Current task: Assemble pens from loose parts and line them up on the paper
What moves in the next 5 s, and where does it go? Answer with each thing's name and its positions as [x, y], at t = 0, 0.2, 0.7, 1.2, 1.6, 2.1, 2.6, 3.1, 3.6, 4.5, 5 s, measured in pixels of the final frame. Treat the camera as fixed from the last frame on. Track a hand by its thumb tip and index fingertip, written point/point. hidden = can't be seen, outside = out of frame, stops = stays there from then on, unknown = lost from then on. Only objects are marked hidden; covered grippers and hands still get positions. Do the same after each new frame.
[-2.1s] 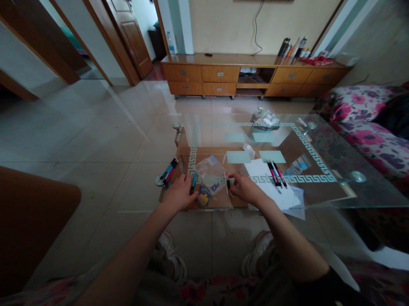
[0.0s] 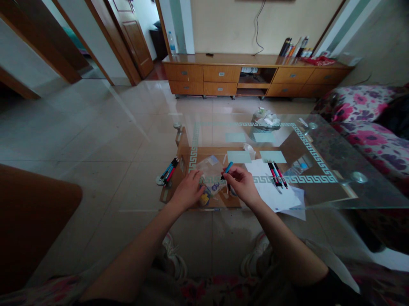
blue pen barrel with black clip: [227, 170] [226, 171] [225, 171] [217, 179] [214, 183] [213, 184] [214, 183] [206, 178] stops
thin white ink refill: [228, 189] [228, 189] [228, 189] [228, 189] [228, 189] [228, 189] [228, 189] [228, 189] [228, 189] [227, 180] [227, 180]
left hand: [204, 187]/[206, 172] [203, 187]/[209, 177] [200, 186]/[208, 185] [205, 179]/[204, 179] [206, 176]/[208, 176] [207, 178]/[207, 176] [209, 180]/[211, 174] [205, 175]/[204, 172] [204, 173]/[203, 168] stops
right hand: [225, 175]/[224, 172] [224, 176]/[223, 174] [223, 176]/[222, 174] [218, 186]/[216, 185] [218, 190]/[214, 189] [218, 191]/[214, 190] [216, 190]/[213, 188] [230, 184]/[226, 175] [231, 188]/[227, 179] [229, 188]/[230, 189] [230, 189]/[231, 190]

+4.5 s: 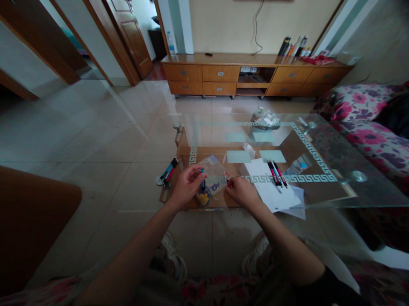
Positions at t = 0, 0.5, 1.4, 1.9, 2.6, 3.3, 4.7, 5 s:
blue pen barrel with black clip: [203, 180] [203, 180] [203, 180] [202, 181] [202, 181] [212, 183] [215, 190] [215, 190]
thin white ink refill: [226, 180] [226, 180] [219, 190] [238, 170] [248, 163] [239, 169] [221, 182] [222, 183]
black pen grip section: [228, 183] [228, 183] [244, 177] [241, 180] [245, 177] hidden hidden hidden
left hand: [205, 175]/[205, 170] [205, 175]/[205, 169] [206, 176]/[205, 170] [205, 176]/[205, 170] [206, 176]/[205, 171] [217, 188]/[216, 183] [221, 193]/[222, 186] [221, 193]/[222, 187]
right hand: [229, 187]/[230, 188] [229, 188]/[231, 190] [228, 196]/[229, 194] [239, 178]/[242, 181] [247, 173]/[250, 176] [233, 175]/[233, 173] [224, 178]/[223, 182] [224, 180]/[223, 180]

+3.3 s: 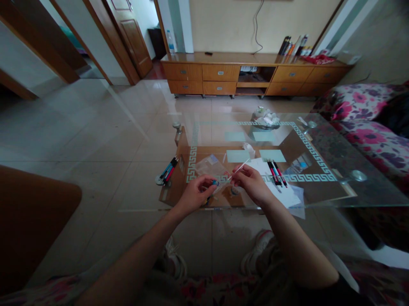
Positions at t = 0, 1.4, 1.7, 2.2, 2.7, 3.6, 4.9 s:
blue pen barrel with black clip: [212, 183] [215, 189] [215, 189] [215, 188] [213, 189] [205, 186] [204, 188]
thin white ink refill: [240, 168] [222, 181] [222, 182] [221, 183] hidden hidden hidden
left hand: [217, 187]/[216, 182] [221, 192]/[222, 186] [221, 192]/[222, 186] [221, 191]/[222, 186] [221, 191]/[223, 191] [214, 183]/[216, 185] [216, 186]/[218, 190]
right hand: [233, 174]/[233, 172] [224, 177]/[223, 182] [224, 179]/[223, 179] [223, 180]/[222, 182] [221, 185]/[222, 188] [241, 182]/[238, 177] [226, 175]/[229, 175]

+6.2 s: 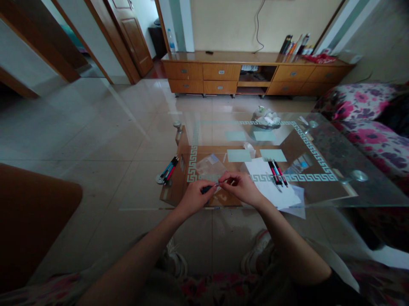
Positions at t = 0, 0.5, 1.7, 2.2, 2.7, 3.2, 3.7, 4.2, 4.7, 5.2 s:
black pen grip section: hidden hidden [238, 175] [226, 174] [223, 177] [219, 180] [218, 182] stops
right hand: [221, 184]/[220, 183] [221, 187]/[220, 188] [241, 179]/[235, 166] [232, 169]/[232, 168] [230, 172]/[230, 170] [226, 176]/[225, 174] [225, 180]/[225, 177] [225, 181]/[226, 184] [225, 179]/[227, 186] [224, 183]/[226, 188]

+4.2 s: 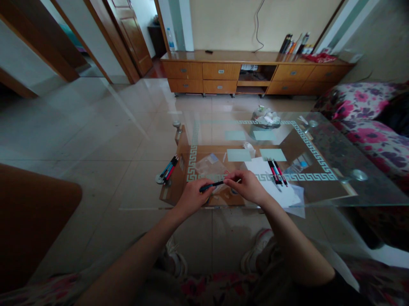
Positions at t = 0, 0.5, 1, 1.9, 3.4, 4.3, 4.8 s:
blue pen barrel with black clip: [206, 187] [207, 187] [207, 187] [208, 187] [212, 174] [236, 179] [291, 166]
black pen grip section: [218, 183] [218, 183] [218, 184] [218, 185] [224, 175] [235, 193] [296, 175]
left hand: [213, 188]/[216, 185] [214, 188]/[216, 185] [215, 189]/[216, 185] [215, 189]/[215, 188] [202, 176]/[201, 169] [227, 208]/[229, 198] [214, 203]/[216, 201]
right hand: [225, 180]/[226, 183] [225, 179]/[227, 186] [224, 182]/[226, 188] [223, 184]/[226, 189] [227, 176]/[227, 179] [235, 187]/[239, 183] [296, 175]/[296, 172]

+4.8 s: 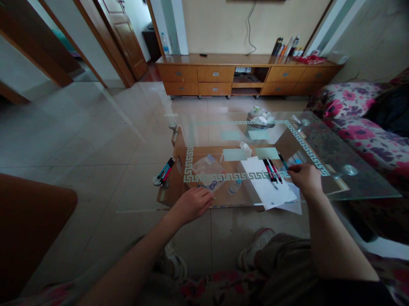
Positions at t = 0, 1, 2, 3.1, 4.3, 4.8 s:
blue pen barrel with black clip: [284, 163] [277, 168] stops
black pen grip section: [289, 172] hidden hidden hidden [279, 177] [279, 177]
blue and black pen: [165, 171] [165, 171] [165, 171] [167, 167] [204, 177] [214, 184]
left hand: [211, 202]/[213, 199] [209, 201]/[210, 200] [209, 201]/[209, 201] [168, 176]/[165, 176] [198, 183]/[199, 181] [210, 186]/[207, 183]
right hand: [289, 171]/[289, 169] [282, 176]/[280, 173] [279, 175]/[278, 173] [271, 170]/[272, 170] [234, 181]/[232, 176] [227, 183]/[226, 185]

